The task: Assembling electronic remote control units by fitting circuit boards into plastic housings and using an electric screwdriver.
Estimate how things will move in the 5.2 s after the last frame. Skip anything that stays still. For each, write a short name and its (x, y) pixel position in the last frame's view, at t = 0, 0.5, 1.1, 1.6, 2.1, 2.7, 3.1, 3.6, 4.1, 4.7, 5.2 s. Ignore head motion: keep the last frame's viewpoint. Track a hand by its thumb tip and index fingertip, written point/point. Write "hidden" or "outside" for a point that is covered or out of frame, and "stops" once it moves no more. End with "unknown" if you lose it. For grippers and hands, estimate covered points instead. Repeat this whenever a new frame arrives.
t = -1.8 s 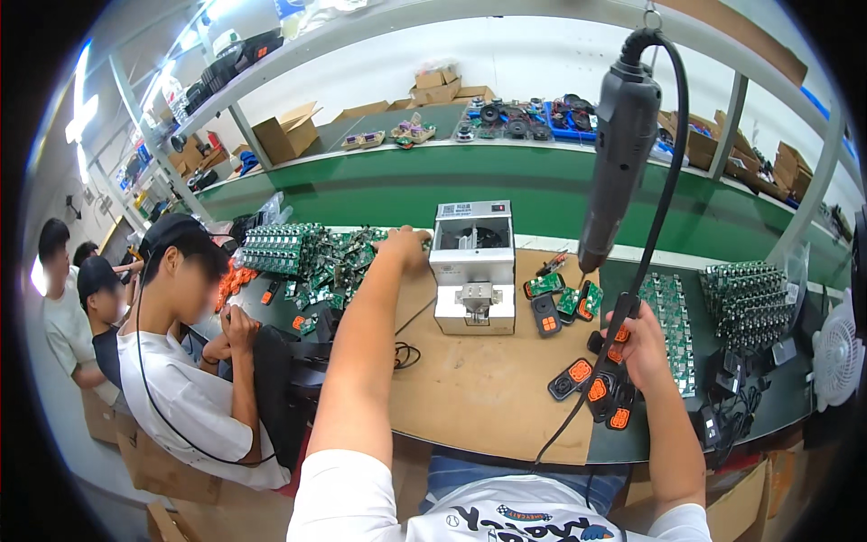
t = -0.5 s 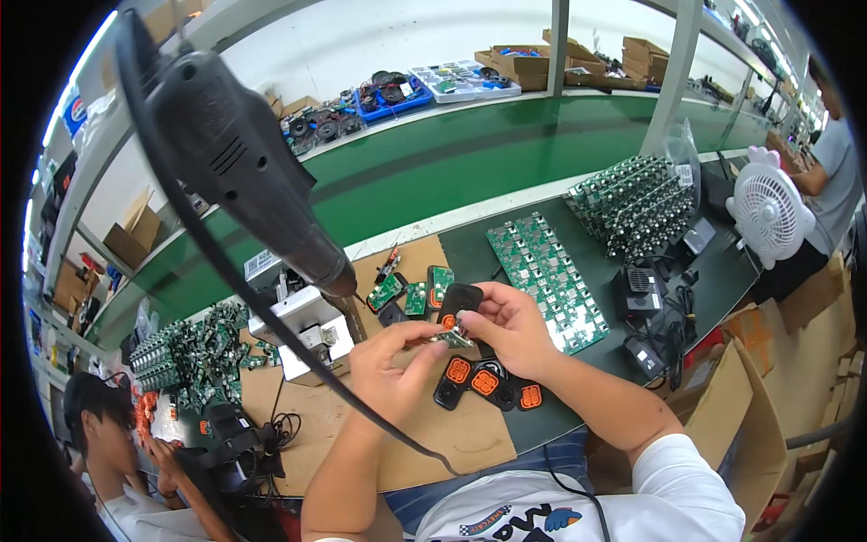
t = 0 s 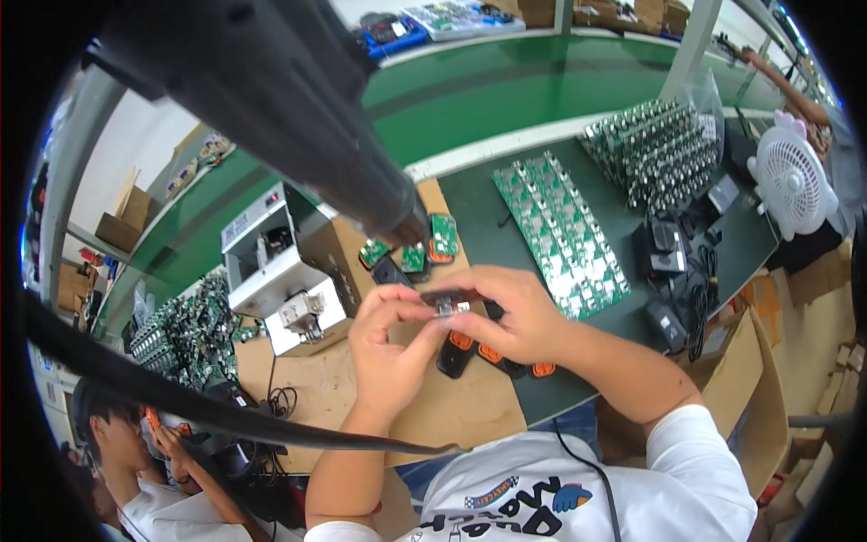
dark gray electric screwdriver: (271, 95) (271, 95) (271, 95) (271, 95) (271, 95) (271, 95) (164, 261) (188, 288) (215, 293) (229, 454) (311, 445)
black remote housing with orange buttons: (447, 297) (441, 313) (480, 261) (778, 381) hidden (495, 256) (679, 242) (528, 268) (472, 277) (449, 350) (450, 353)
small green circuit board: (450, 308) (449, 326) (492, 256) hidden hidden (506, 243) (695, 214) (556, 252) (487, 270) (459, 361) (456, 363)
left hand: (445, 324)/(428, 318) (442, 341)/(424, 311) (93, 470)/(98, 399) unknown
right hand: (455, 322)/(443, 287) (455, 332)/(455, 305) (511, 223)/(485, 235) (730, 301)/(679, 188) unknown

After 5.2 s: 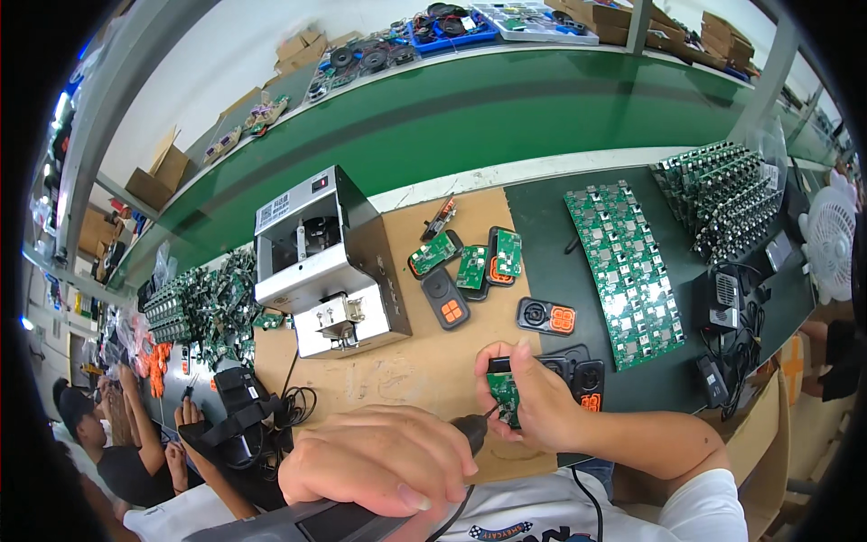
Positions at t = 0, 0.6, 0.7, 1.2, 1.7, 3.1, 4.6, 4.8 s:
dark gray electric screwdriver: (355, 504) (304, 521) (253, 394) (617, 27) stops
black remote housing with orange buttons: (503, 386) (496, 391) (509, 371) (516, 304) (516, 255) (515, 266) stops
small green circuit board: (504, 396) (495, 397) (496, 372) hidden hidden hidden hidden hidden
black remote housing with orange buttons: (503, 381) (503, 381) (503, 381) (503, 381) (503, 381) (494, 389) (498, 358) (516, 379)
left hand: (459, 516)/(418, 493) outside/(404, 428) (276, 529)/(393, 299) (405, 423)/(402, 425) (232, 284)/(203, 259) (297, 350)/(293, 328) (500, 391)/(460, 359) (493, 400)/(444, 371)
right hand: (520, 336)/(479, 376) (503, 344)/(467, 378) (523, 324)/(487, 341) (532, 297)/(530, 286) (531, 255)/(529, 241) (509, 418)/(484, 386) (520, 356)/(509, 348) (512, 397)/(501, 369)

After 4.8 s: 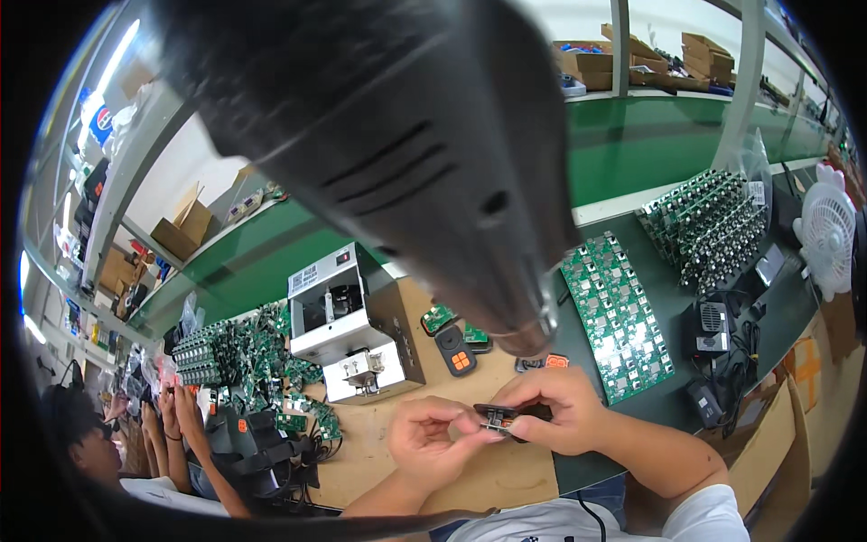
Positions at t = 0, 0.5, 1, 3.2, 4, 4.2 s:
dark gray electric screwdriver: (413, 149) (413, 149) (413, 149) (358, 492) (338, 492) (285, 264)
black remote housing with orange buttons: (512, 415) (509, 436) (503, 384) (498, 418) (493, 421) (506, 385)
small green circuit board: (496, 425) (507, 445) (513, 383) (499, 422) (497, 423) (500, 381)
left hand: (494, 434)/(451, 409) (507, 459)/(485, 434) (264, 325)/(215, 247) outside/(437, 457) outside/(436, 464) (357, 420)/(399, 320)
right hand: (508, 429)/(499, 407) (508, 454)/(508, 424) (527, 355)/(520, 362) (507, 384)/(475, 410) (509, 376)/(471, 407) (524, 359)/(489, 355)

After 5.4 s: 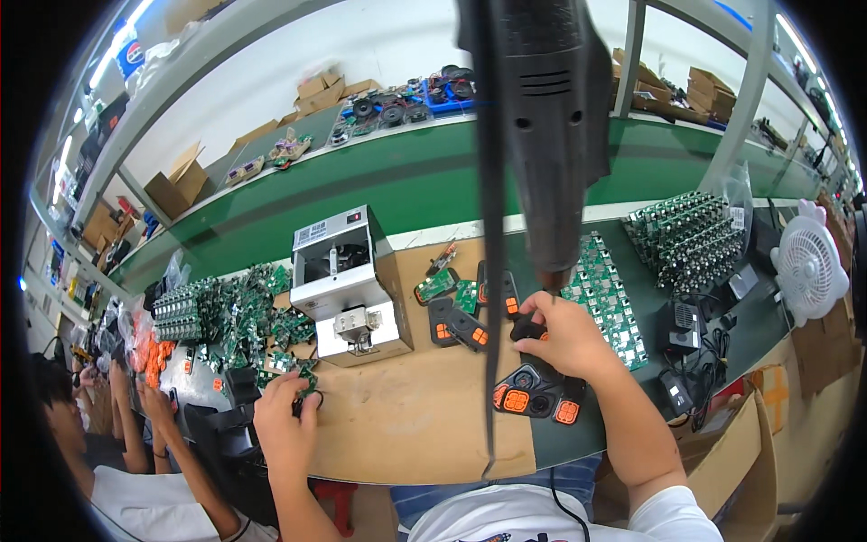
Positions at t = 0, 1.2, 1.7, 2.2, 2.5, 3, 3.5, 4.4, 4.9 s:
dark gray electric screwdriver: (545, 122) (545, 122) (545, 122) (545, 122) (545, 122) (545, 122) (316, 225) (293, 421) (358, 433)
black remote housing with orange buttons: (528, 327) (488, 340) (497, 369) (477, 374) (482, 382) (486, 368) (523, 350) (485, 377) (492, 377)
small green circuit board: hidden (484, 366) (497, 379) (482, 385) (486, 396) (495, 375) (529, 353) (488, 381) (492, 382)
left hand: (316, 403)/(307, 387) (464, 383)/(458, 372) (483, 400)/(471, 382) (470, 396)/(460, 364) (472, 399)/(464, 374) (466, 375)/(419, 299) (328, 205)/(335, 243) (205, 507)/(368, 395) (325, 506)/(453, 385)
right hand: (523, 351)/(534, 311) (513, 347)/(485, 331) (492, 390)/(489, 353) (486, 393)/(478, 363) (490, 404)/(486, 373) (502, 357)/(501, 339) (548, 312)/(512, 343) (506, 337)/(470, 380) (509, 342)/(475, 384)

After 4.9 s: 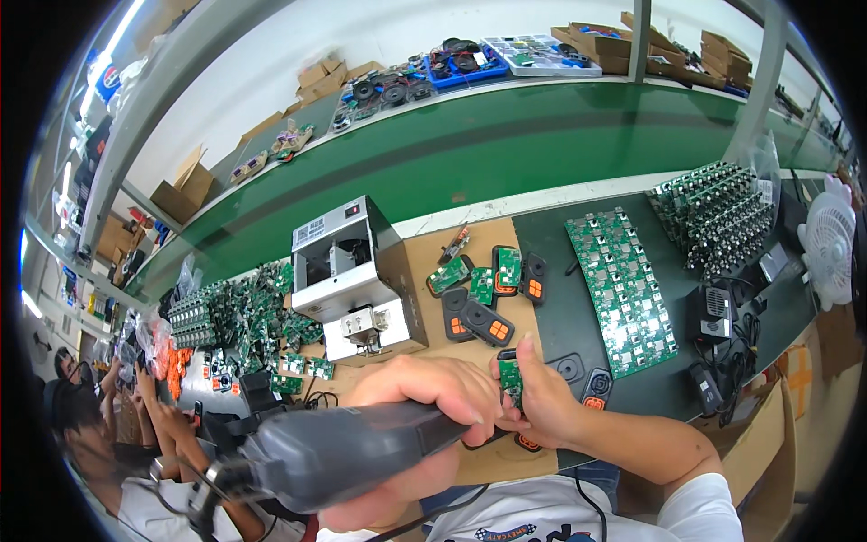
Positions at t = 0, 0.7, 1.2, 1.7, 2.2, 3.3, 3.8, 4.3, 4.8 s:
dark gray electric screwdriver: (366, 444) (368, 309) (296, 184) stops
black remote housing with orange buttons: (511, 374) (517, 352) (491, 318) (519, 310) stops
small green circuit board: (511, 378) (506, 354) hidden hidden hidden hidden hidden hidden hidden
black remote housing with orange buttons: (488, 428) (488, 428) (488, 428) (485, 421) (499, 368) (487, 369) (445, 370) (451, 350) (457, 327)
small green circuit board: hidden hidden hidden (324, 364) (417, 423) (486, 401) (437, 389) (443, 375) (450, 359)
left hand: (317, 541)/(456, 408) (362, 404)/(450, 307) (347, 396)/(330, 377) (339, 373)/(306, 353) (401, 416)/(399, 408) (496, 413)/(486, 398) (430, 395)/(421, 382) (421, 376)/(416, 358) (442, 335)/(436, 305)
right hand: (528, 335)/(493, 380) (526, 315)/(492, 346) (509, 316)/(519, 297) (483, 438)/(484, 409) (497, 367)/(490, 347) (507, 369)/(490, 352) (459, 375)/(458, 362) (430, 401)/(436, 363) (456, 343)/(464, 320)

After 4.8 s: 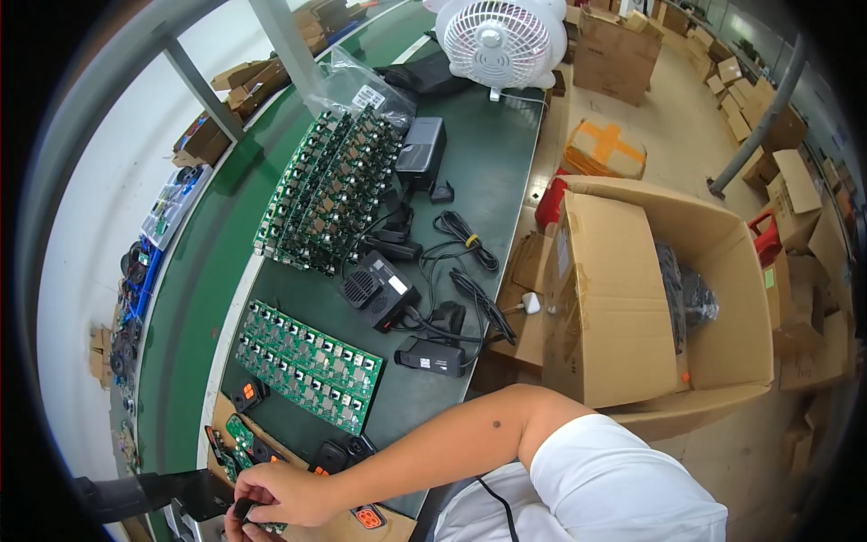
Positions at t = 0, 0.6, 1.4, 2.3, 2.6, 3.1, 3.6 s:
dark gray electric screwdriver: (135, 495) (135, 495) outside hidden outside outside hidden
black remote housing with orange buttons: (245, 511) (253, 525) (296, 474) (307, 505) (309, 504) (309, 497) (263, 477)
small green circuit board: (271, 526) (282, 504) (298, 473) (310, 507) (311, 506) (311, 499) hidden
left hand: (245, 522)/(237, 501) (262, 537)/(250, 524) unknown
right hand: (256, 518)/(247, 501) (269, 529)/(259, 513) (267, 445)/(270, 472) (275, 468)/(296, 512) (278, 469)/(299, 511) (283, 464)/(298, 504) (260, 470)/(255, 456)

